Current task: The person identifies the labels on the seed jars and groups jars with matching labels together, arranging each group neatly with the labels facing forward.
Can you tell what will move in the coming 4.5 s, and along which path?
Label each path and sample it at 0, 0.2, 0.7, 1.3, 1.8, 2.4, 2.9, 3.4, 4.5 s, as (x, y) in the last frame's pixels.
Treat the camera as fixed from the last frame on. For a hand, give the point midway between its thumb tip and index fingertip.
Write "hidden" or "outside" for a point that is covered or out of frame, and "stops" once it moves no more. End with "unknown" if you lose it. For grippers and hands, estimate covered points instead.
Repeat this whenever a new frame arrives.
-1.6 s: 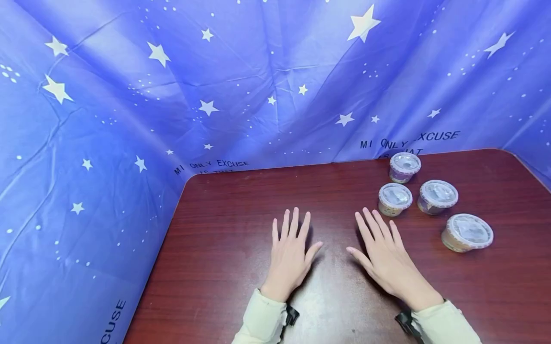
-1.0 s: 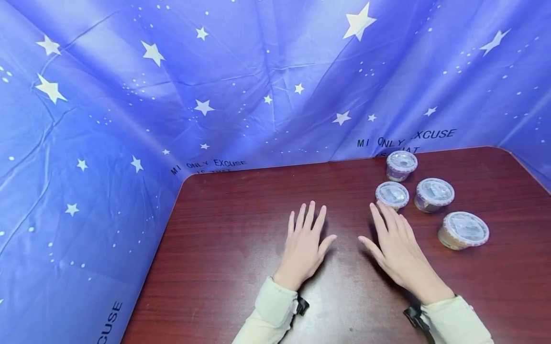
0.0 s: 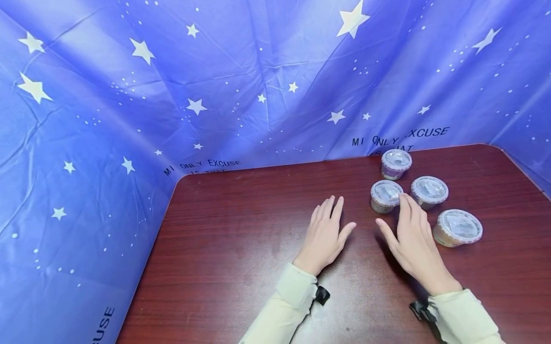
small lidded seed jar with yellow label: (386, 196) (386, 196) (386, 196) (386, 196) (386, 196) (386, 196) (382, 194) (375, 195) (354, 203)
left hand: (353, 210) (358, 208) (368, 201) (375, 194) (383, 194) (383, 195) (380, 193) (372, 195) (352, 203)
right hand: (395, 207) (400, 203) (408, 196) (408, 194) (406, 195) (405, 195) (401, 194) (392, 196) (371, 203)

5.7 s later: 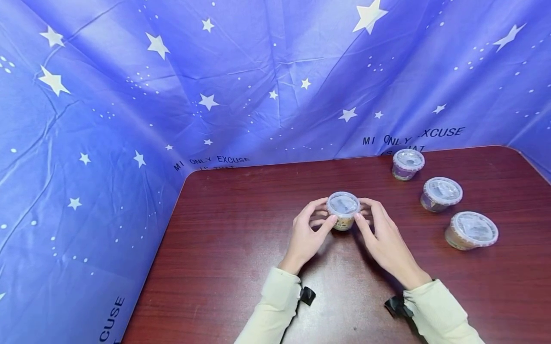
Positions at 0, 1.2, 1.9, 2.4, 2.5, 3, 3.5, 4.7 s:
small lidded seed jar with yellow label: (343, 209) (329, 218) (327, 216) (327, 216) (327, 217) (327, 219) (330, 225) (332, 221)
left hand: (337, 209) (323, 215) (320, 214) (322, 214) (322, 214) (322, 214) (324, 214) (327, 215)
right hand: (361, 209) (347, 216) stops

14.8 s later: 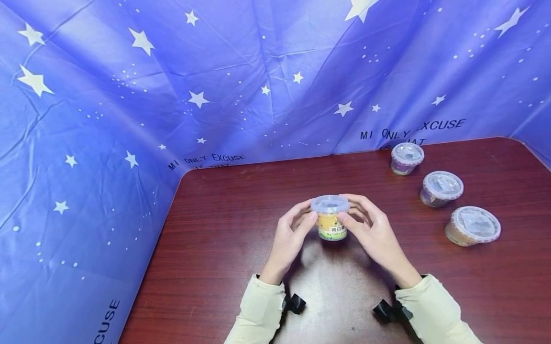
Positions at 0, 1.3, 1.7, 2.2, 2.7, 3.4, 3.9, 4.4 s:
small lidded seed jar with yellow label: (331, 218) (327, 222) (326, 219) (312, 214) (298, 206) (284, 201) (282, 197) (279, 195)
left hand: (321, 209) (321, 210) (318, 208) (307, 204) (294, 199) (281, 196) (279, 193) (275, 193)
right hand: (344, 206) (341, 209) (338, 208) (323, 203) (308, 199) (293, 196) (292, 194) (289, 195)

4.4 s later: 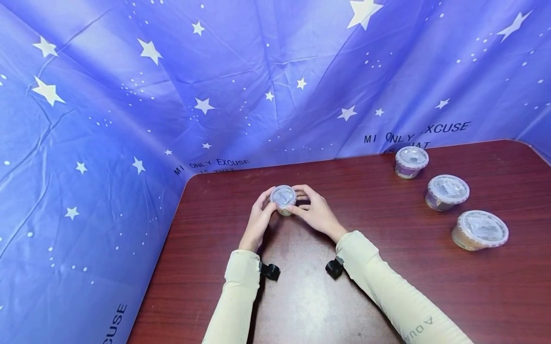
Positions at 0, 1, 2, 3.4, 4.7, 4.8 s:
left hand: (280, 197) (281, 188) (323, 206) (394, 216) (459, 220) (463, 221)
right hand: (293, 199) (312, 197) (351, 210) (428, 211) (502, 208) (502, 209)

